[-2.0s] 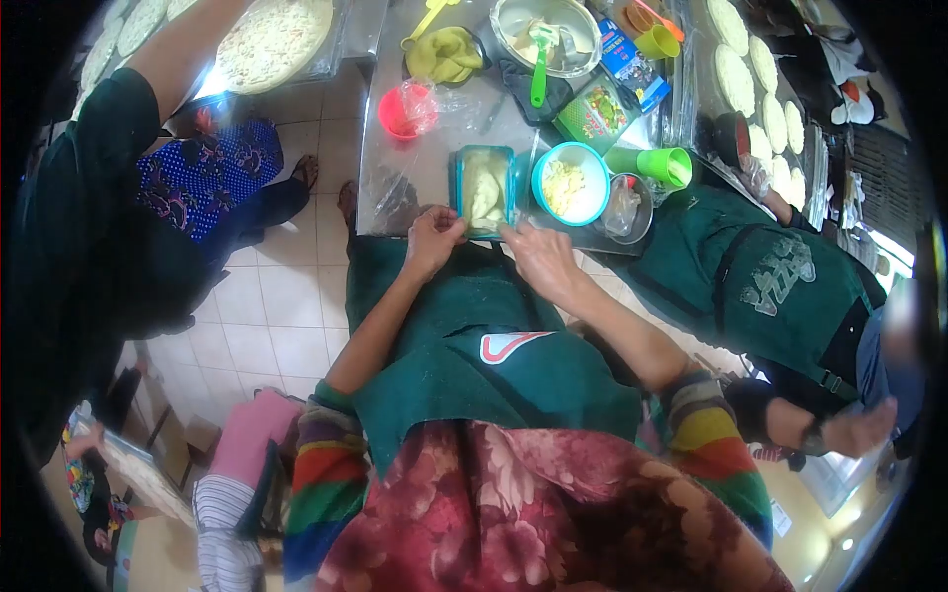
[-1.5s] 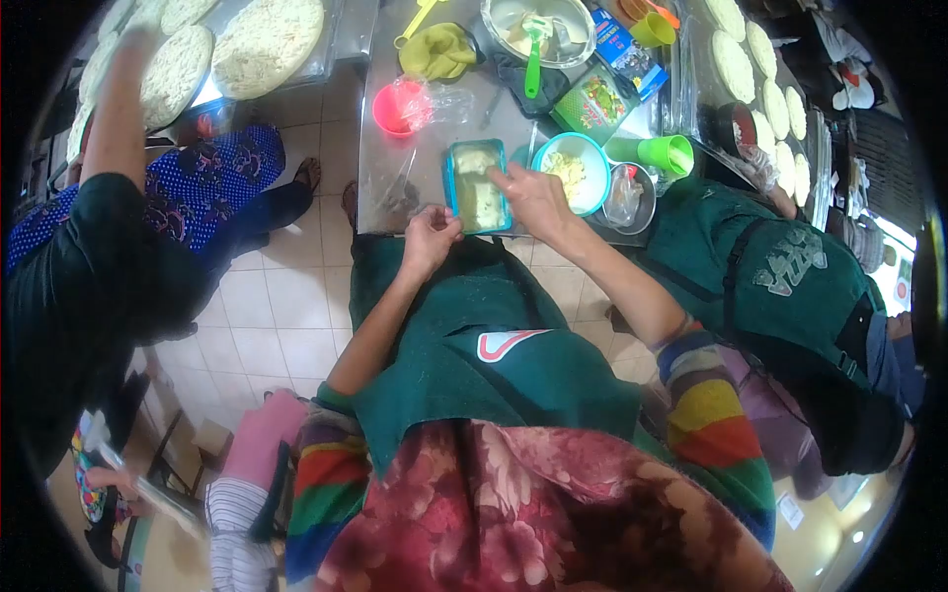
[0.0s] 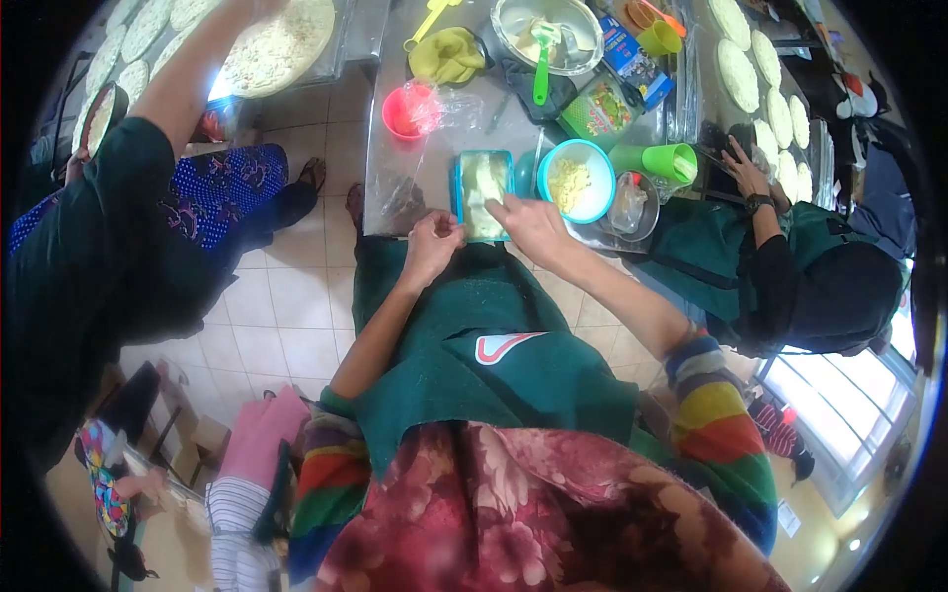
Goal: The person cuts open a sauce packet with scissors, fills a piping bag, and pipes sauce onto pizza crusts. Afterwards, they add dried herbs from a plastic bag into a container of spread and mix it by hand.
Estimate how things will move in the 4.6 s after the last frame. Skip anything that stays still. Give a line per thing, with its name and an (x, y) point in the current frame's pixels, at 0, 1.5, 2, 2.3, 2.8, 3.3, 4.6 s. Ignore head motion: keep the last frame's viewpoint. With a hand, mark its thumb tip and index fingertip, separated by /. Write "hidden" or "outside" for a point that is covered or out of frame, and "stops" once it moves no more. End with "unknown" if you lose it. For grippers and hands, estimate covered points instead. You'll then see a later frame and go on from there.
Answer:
metal spoon: (487, 197) (499, 183) (508, 179) (506, 180) (506, 180) (506, 180) (494, 155)
left hand: (462, 226)/(457, 224) (469, 206)/(466, 205) (366, 220)/(363, 206) (325, 261)/(315, 251) (322, 331)/(322, 333) (287, 310)/(292, 305) (426, 200)/(424, 191)
right hand: (509, 217)/(496, 206) (523, 213)/(513, 191) (538, 199)/(534, 175) (532, 203)/(521, 185) (424, 280)/(419, 265) (532, 252)/(533, 241) (528, 177)/(516, 160)

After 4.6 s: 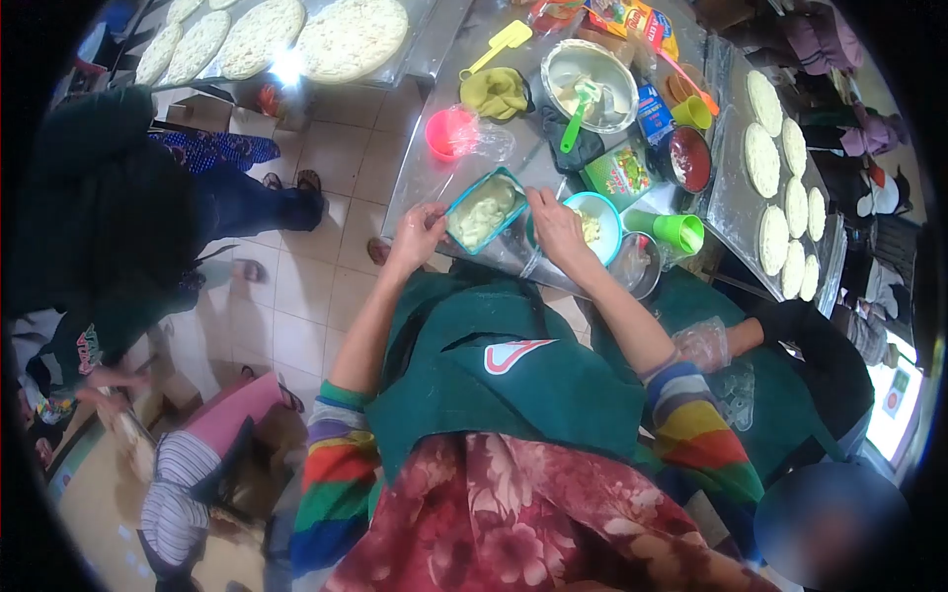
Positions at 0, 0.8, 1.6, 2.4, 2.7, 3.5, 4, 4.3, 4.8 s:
metal spoon: (514, 191) (483, 229) (504, 216) (496, 207) (500, 213) (506, 207) (514, 200) hidden hidden
clear plastic bag of dried herbs: hidden hidden hidden hidden hidden hidden hidden (659, 52) (389, 100)
left hand: (444, 218)/(444, 209) (443, 218)/(450, 207) (445, 217)/(451, 205) (448, 216)/(453, 203) (450, 218)/(454, 203) (440, 203)/(445, 197) (440, 131)/(444, 131) (406, 131)/(405, 124) (319, 123)/(377, 96)
right hand: (541, 218)/(533, 200) (506, 245)/(500, 237) (527, 232)/(519, 220) (520, 230)/(505, 215) (516, 229)/(503, 218) (537, 214)/(523, 196) (655, 50)/(663, 42) (670, 53)/(674, 47) (479, 79)/(473, 58)

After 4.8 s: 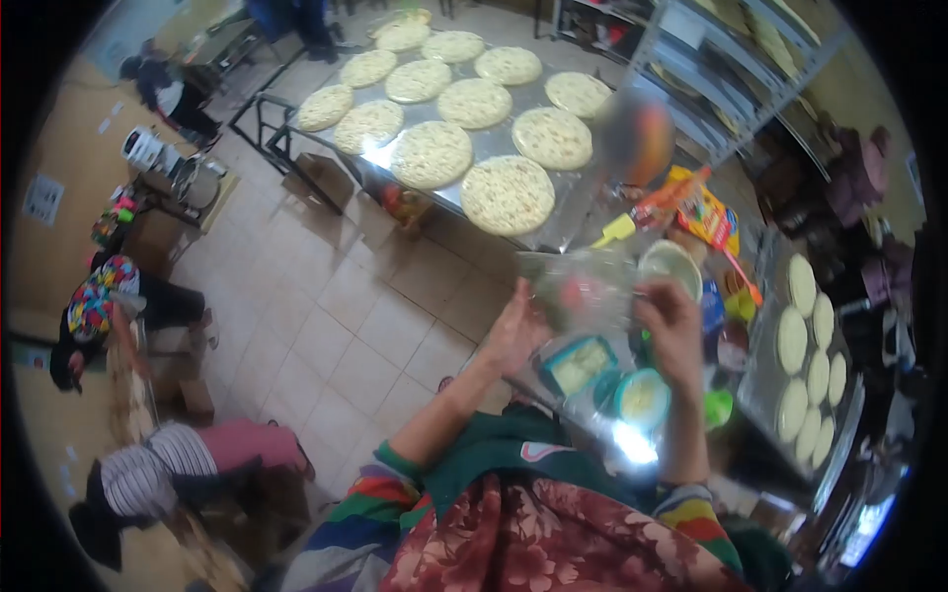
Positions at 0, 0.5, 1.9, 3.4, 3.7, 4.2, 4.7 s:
clear plastic bag of dried herbs: (578, 292) (438, 360) (474, 396) (512, 369) (509, 371) (487, 396) (459, 415)
left hand: (521, 283)/(556, 277) (407, 330)/(432, 331) (464, 375)/(472, 381) (496, 347)/(506, 355) (490, 343)/(506, 353) (485, 374)/(493, 363) (442, 437)/(448, 361)
right hand: (639, 303)/(638, 289) (479, 373)/(468, 358) (480, 407)/(483, 401) (601, 356)/(609, 351) (597, 359)/(606, 349) (491, 401)/(500, 378) (478, 422)/(484, 390)

